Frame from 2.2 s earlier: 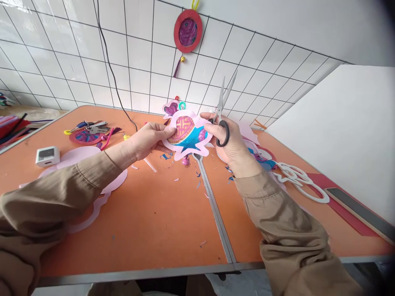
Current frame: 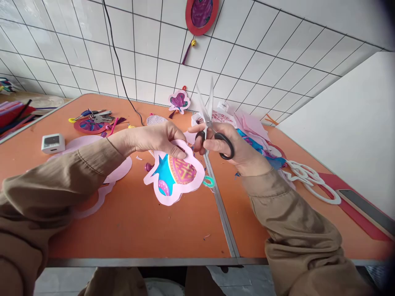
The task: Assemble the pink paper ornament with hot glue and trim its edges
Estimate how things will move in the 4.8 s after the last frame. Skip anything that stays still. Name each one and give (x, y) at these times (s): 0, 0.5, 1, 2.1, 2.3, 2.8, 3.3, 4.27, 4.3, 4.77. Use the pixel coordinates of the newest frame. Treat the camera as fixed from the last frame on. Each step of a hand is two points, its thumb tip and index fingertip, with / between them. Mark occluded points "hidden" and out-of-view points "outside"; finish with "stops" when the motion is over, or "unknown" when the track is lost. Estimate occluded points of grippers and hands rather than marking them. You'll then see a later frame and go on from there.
pink paper ornament with blue and purple fabric and green loop: (175, 173) (180, 172) (189, 155) (190, 155) (187, 153) (183, 134) (177, 147) (165, 167) (165, 167) (166, 146)
black-handled scissors: (209, 127) (201, 128) (201, 131) (210, 123) (208, 125) (207, 135) (212, 111) (202, 116) (203, 116) (200, 127)
left hand: (190, 163)/(178, 157) (198, 153)/(178, 154) (198, 145)/(190, 139) (198, 135)/(189, 144) (196, 133)/(185, 141) (190, 118)/(186, 127) (187, 129)/(176, 130) (167, 148)/(161, 148) (167, 150)/(162, 149) (161, 133)/(157, 134)
right hand: (196, 147)/(194, 138) (192, 147)/(186, 135) (195, 147)/(187, 127) (197, 135)/(190, 122) (198, 135)/(193, 121) (188, 146)/(195, 136) (188, 130)/(188, 110) (189, 123)/(189, 117) (190, 123)/(189, 117) (188, 132)/(194, 127)

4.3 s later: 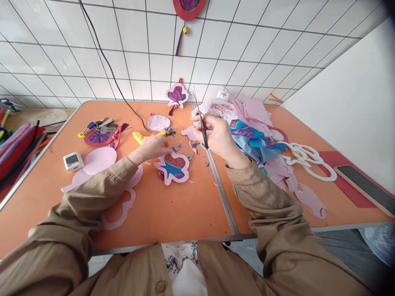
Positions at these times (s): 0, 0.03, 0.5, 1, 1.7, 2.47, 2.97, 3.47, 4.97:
pink paper ornament with blue and purple fabric and green loop: (173, 168) (173, 168) (172, 153) (124, 71) (127, 86) (191, 140) (193, 152) (186, 193) (178, 197)
black-handled scissors: (202, 122) (202, 122) (201, 127) (203, 143) (198, 153) (193, 164) hidden hidden (193, 172)
left hand: (172, 150)/(166, 150) (172, 152)/(167, 151) (165, 142)/(162, 143) (93, 65)/(90, 76) (99, 68)/(101, 75) (173, 124)/(175, 130) (179, 133)/(171, 143) (179, 166)/(170, 174) (180, 188)/(173, 192)
right hand: (190, 130)/(190, 123) (190, 130)/(190, 123) (190, 134)/(195, 127) (199, 154)/(199, 146) unknown

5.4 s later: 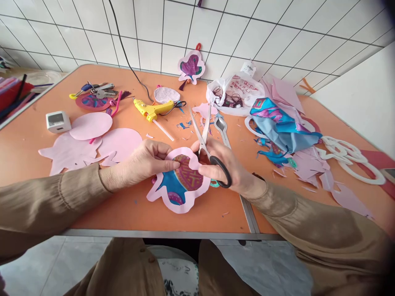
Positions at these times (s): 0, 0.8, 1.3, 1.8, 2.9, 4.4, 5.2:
pink paper ornament with blue and purple fabric and green loop: (181, 180) (183, 187) (184, 191) (181, 185) (176, 184) (169, 179) (168, 180)
black-handled scissors: (204, 147) (204, 153) (203, 154) (206, 143) (197, 165) (193, 163) (191, 161)
left hand: (185, 167)/(171, 171) (190, 169)/(173, 174) (190, 172)/(174, 179) (188, 164)/(175, 173) (188, 157)/(176, 166) (179, 152)/(167, 167) (188, 151)/(171, 165)
right hand: (195, 172)/(197, 156) (183, 175)/(195, 161) (181, 175)/(194, 163) (195, 160)/(195, 148) (201, 187)/(195, 179) (197, 187)/(204, 178) (193, 186)/(202, 178)

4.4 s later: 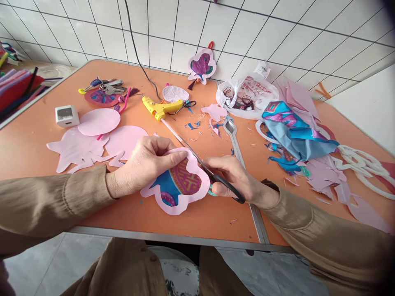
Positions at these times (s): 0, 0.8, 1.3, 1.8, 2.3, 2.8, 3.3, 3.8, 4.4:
pink paper ornament with blue and purple fabric and green loop: (178, 181) (177, 183) (177, 185) (177, 184) (177, 183) (175, 184) (174, 184) (171, 185) (165, 186)
left hand: (190, 154)/(176, 169) (200, 154)/(179, 166) (193, 153)/(177, 165) (192, 153)/(176, 167) (197, 154)/(179, 166) (191, 154)/(176, 167) (191, 153)/(177, 167) (191, 159)/(176, 168) (187, 159)/(182, 165)
right hand: (209, 192)/(213, 182) (204, 191)/(211, 182) (204, 190)/(216, 180) (203, 190)/(216, 181) (205, 190)/(218, 181) (206, 190)/(215, 183) (206, 191)/(212, 184) (206, 190)/(202, 184) (208, 194)/(205, 184)

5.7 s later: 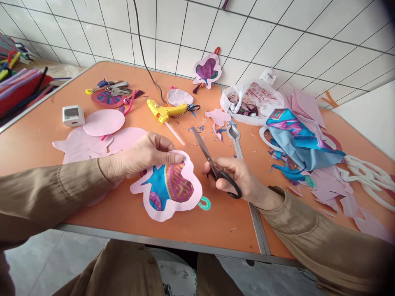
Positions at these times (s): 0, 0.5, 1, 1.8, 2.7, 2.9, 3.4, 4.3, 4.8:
pink paper ornament with blue and purple fabric and green loop: (168, 186) (203, 146) (244, 95) (233, 78) (231, 100) (233, 100) (234, 94) (236, 101) (234, 86)
black-handled scissors: (211, 163) (277, 116) hidden hidden hidden hidden hidden hidden hidden
left hand: (191, 164)/(176, 166) (211, 107)/(187, 131) (234, 40)/(216, 78) (261, 39)/(221, 76) (289, 44)/(231, 83) (286, 41)/(225, 88) (283, 38)/(232, 80) (294, 79)/(251, 91) (272, 28)/(235, 61)
right hand: (213, 186)/(204, 175) (243, 142)/(222, 129) (386, 47)/(326, 53) (260, 68)/(266, 44) (258, 84)/(264, 54) (258, 85)/(270, 49) (256, 82)/(273, 39) (271, 70)/(290, 34) (277, 79)/(282, 50)

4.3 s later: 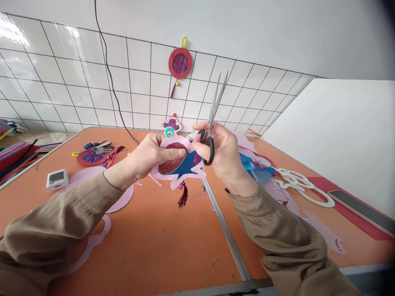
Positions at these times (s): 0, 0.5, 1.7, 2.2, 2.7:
pink paper ornament with blue and purple fabric and green loop: (178, 160) (176, 152) (173, 148) (162, 146) (174, 159)
black-handled scissors: (209, 127) (207, 131) (204, 135) (193, 166) (185, 188)
left hand: (193, 152)/(183, 155) (180, 134)/(173, 141) (173, 149)/(165, 148) (165, 147)/(156, 146) (176, 159)/(175, 155)
right hand: (189, 145)/(192, 131) (193, 148)/(193, 134) (190, 150)/(195, 140) unknown

